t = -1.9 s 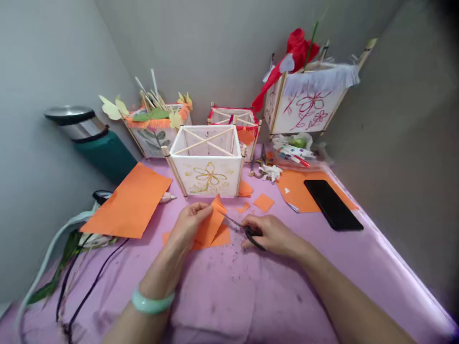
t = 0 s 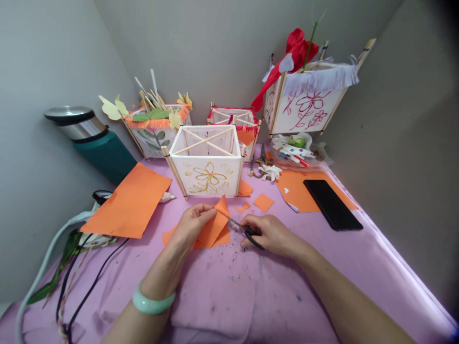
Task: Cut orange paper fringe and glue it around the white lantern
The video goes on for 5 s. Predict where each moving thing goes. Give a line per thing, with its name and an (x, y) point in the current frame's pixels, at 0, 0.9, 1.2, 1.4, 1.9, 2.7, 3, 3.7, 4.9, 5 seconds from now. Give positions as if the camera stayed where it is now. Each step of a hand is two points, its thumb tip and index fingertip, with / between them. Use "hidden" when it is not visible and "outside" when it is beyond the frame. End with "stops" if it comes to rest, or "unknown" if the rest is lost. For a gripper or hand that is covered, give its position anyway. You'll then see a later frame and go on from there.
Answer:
left hand: (222, 210)/(217, 214) (213, 207)/(209, 209) (212, 206)/(209, 209) (214, 207)/(210, 210) (217, 208)/(213, 212) (219, 209)/(213, 213) (220, 209)/(215, 213) (222, 210)/(217, 214) (216, 208)/(212, 211) (216, 208)/(212, 211)

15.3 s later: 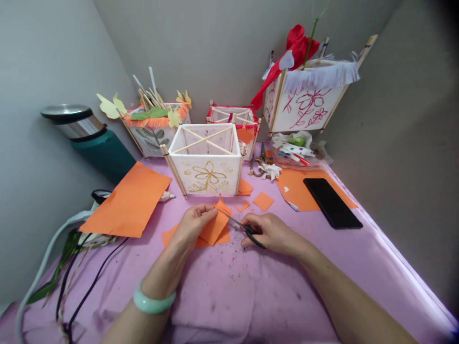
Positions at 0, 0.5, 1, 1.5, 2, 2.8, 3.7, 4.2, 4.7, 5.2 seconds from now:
left hand: (222, 210)/(220, 214) (221, 210)/(218, 214) (213, 206)/(211, 209) (215, 206)/(212, 209) (218, 208)/(215, 213) (217, 208)/(214, 214) (220, 209)/(217, 213) (222, 211)/(220, 215) (216, 207)/(214, 212) (216, 207)/(213, 211)

